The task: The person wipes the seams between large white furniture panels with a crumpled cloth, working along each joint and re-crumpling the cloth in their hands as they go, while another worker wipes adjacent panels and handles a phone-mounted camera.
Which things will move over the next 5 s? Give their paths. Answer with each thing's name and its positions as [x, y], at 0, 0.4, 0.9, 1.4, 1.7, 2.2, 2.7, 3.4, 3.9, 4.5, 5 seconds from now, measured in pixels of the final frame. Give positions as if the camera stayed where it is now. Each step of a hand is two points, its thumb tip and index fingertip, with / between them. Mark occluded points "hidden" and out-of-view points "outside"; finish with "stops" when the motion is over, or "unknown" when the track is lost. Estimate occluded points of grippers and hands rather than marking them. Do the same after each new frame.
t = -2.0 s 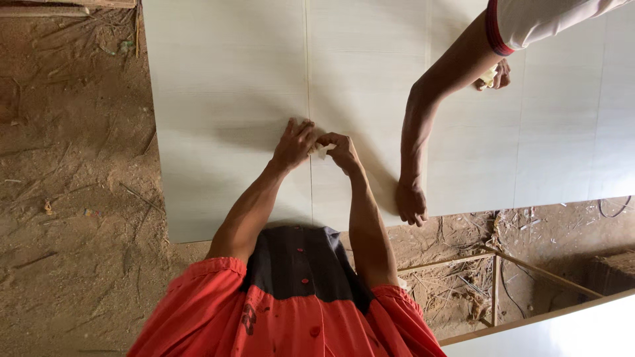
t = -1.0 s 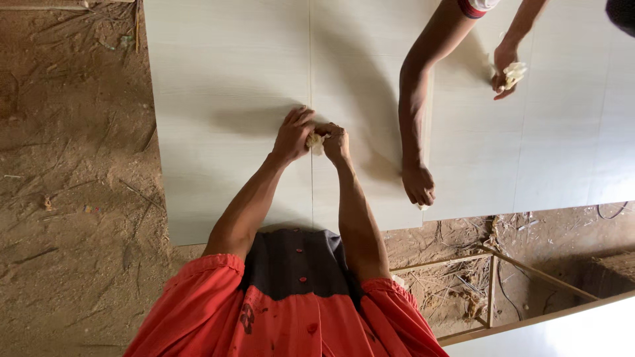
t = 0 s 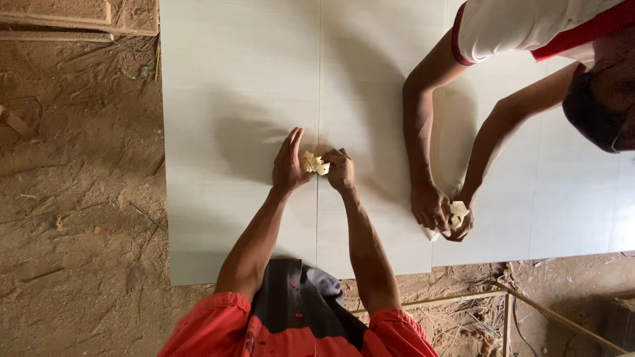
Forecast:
crumpled wad of cream masking tape: [315, 164] [309, 161] [312, 163] [309, 154] [313, 159] [315, 156] [335, 169] [334, 173] [334, 167] [348, 146] [347, 164]
left hand: [317, 163]/[299, 129] [311, 159]/[313, 140] [308, 166]/[308, 146] [306, 150]/[303, 132] [309, 163]/[312, 138] [312, 156]/[314, 137] [336, 168]/[335, 148] [331, 170]/[339, 156] [337, 157]/[338, 151] [347, 155]/[346, 135] [340, 156]/[342, 153]
right hand: [321, 163]/[320, 158] [319, 156]/[317, 151] [320, 164]/[320, 155] [315, 151]/[317, 146] [322, 152]/[318, 142] [314, 158]/[320, 142] [336, 168]/[341, 161] [343, 169]/[343, 161] [338, 155]/[342, 153] [342, 144]/[348, 138] [342, 167]/[345, 157]

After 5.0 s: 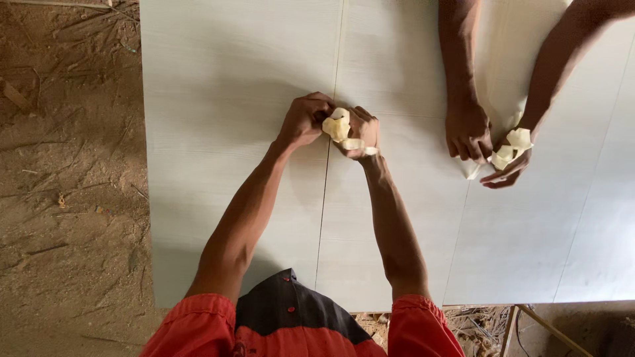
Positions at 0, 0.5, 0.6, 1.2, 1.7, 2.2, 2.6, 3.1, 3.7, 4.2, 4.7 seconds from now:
crumpled wad of cream masking tape: [339, 128] [326, 165] [327, 167] [326, 167] [312, 173] [314, 185] [306, 182] [309, 184] [296, 177] [283, 167] [284, 169]
left hand: [331, 117]/[333, 113] [314, 162]/[314, 155] [315, 162]/[313, 152] [322, 158]/[325, 147] [318, 158]/[320, 144] [314, 158]/[317, 140] [305, 155]/[308, 150] [316, 142]/[313, 133] [298, 151]/[305, 125] [287, 133]/[290, 115] [286, 127]/[292, 116]
right hand: [333, 132]/[336, 119] [324, 165]/[324, 153] [320, 164]/[323, 152] [326, 152]/[332, 155] [312, 166]/[321, 148] [319, 149]/[321, 142] [317, 151]/[319, 148] [320, 145]/[319, 142] [303, 138]/[305, 128] [303, 134]/[303, 128] [296, 145]/[300, 131]

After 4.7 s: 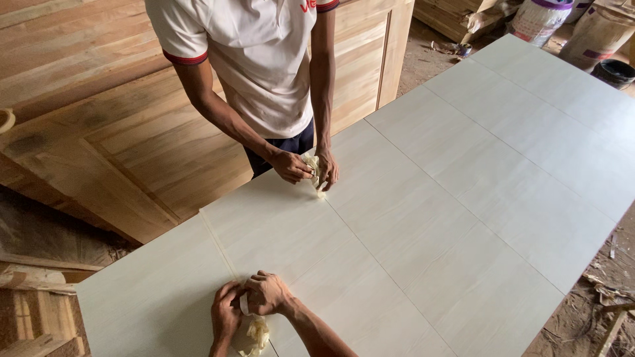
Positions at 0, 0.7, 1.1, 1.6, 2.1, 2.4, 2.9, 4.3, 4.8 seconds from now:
crumpled wad of cream masking tape: [257, 333] [262, 327] [260, 320] [255, 321] [268, 318] [265, 320] [251, 297] [252, 277] [242, 287]
left hand: [242, 297]/[241, 285] [245, 294]/[242, 284] [245, 291]/[243, 284] [244, 282]/[238, 283] [258, 301]/[246, 283] [258, 299]/[246, 281] [235, 274]/[231, 281] [245, 263]/[238, 264] [232, 279]/[230, 273]
right hand: [251, 303]/[248, 291] [252, 291]/[252, 288] [251, 293]/[245, 285] [271, 314]/[266, 298] [339, 315]/[344, 295] [343, 317]/[350, 294] [326, 300]/[337, 274] [259, 275]/[253, 267] [255, 284]/[248, 276]

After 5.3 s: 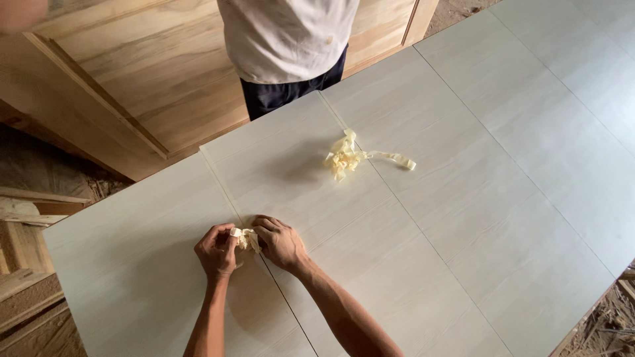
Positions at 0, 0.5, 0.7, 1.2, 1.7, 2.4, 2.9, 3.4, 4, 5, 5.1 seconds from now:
crumpled wad of cream masking tape: [246, 239] [246, 240] [248, 235] [250, 230] [251, 231] [248, 234] [260, 217] [264, 236] [264, 230] [243, 199] [240, 195]
left hand: [234, 231]/[233, 226] [233, 233]/[234, 226] [238, 229]/[237, 223] [242, 228]/[243, 222] [243, 230]/[244, 223] [237, 235]/[242, 222] [268, 239]/[250, 205] [259, 229]/[256, 214] [247, 233]/[246, 217] [246, 223]/[245, 209] [246, 218]/[242, 211]
right hand: [258, 240]/[253, 229] [259, 242]/[253, 230] [259, 236]/[256, 228] [259, 230]/[257, 221] [262, 232]/[258, 223] [256, 231]/[256, 219] [268, 223]/[264, 214] [269, 241]/[258, 220] [259, 232]/[254, 217] [255, 230]/[255, 213] [250, 224]/[253, 210]

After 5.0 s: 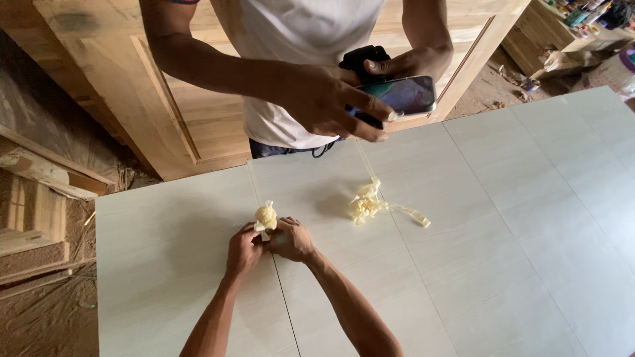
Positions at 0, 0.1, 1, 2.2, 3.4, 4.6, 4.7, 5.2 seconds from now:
crumpled wad of cream masking tape: [265, 217] [263, 213] [272, 207] [268, 203] hidden [265, 189] [264, 183] [258, 178]
left hand: [260, 241]/[263, 227] [262, 235]/[260, 228] [272, 235]/[274, 225] [265, 229]/[260, 215] [254, 219]/[251, 213] [259, 211]/[263, 204] [258, 209]/[261, 203] [267, 208]/[257, 195]
right hand: [269, 249]/[273, 233] [266, 241]/[272, 229] [277, 235]/[276, 227] [265, 227]/[271, 221] [258, 224]/[265, 218] [263, 213]/[267, 198] [267, 216]/[267, 195] [268, 201]/[266, 194]

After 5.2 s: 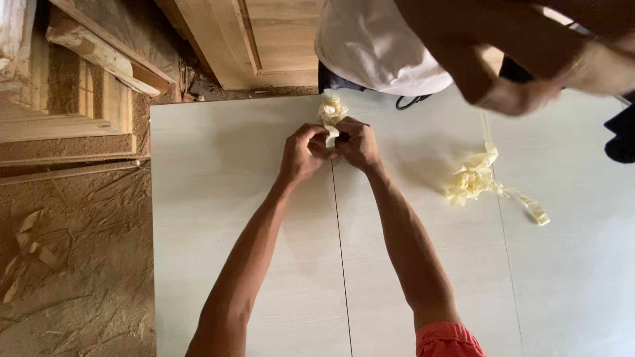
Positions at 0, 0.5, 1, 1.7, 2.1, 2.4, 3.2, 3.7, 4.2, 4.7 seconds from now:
crumpled wad of cream masking tape: [331, 112] [334, 105] [335, 101] [333, 102] [328, 102] [330, 103] [334, 108] [332, 93] [327, 66] [293, 67]
left hand: [336, 151]/[327, 133] [328, 141]/[330, 126] [330, 135]/[329, 120] [325, 123]/[327, 96] [319, 116]/[316, 109] [326, 124]/[322, 104] [316, 103]/[319, 89] [319, 85]/[326, 72] [310, 66]/[313, 60] [302, 90]/[292, 68]
right hand: [337, 141]/[336, 133] [332, 145]/[332, 128] [333, 121]/[339, 117] [338, 120]/[331, 107] [326, 117]/[335, 112] [327, 113]/[333, 107] [343, 112]/[335, 103] [341, 106]/[351, 101] [336, 107]/[349, 106] [343, 102]/[348, 104]

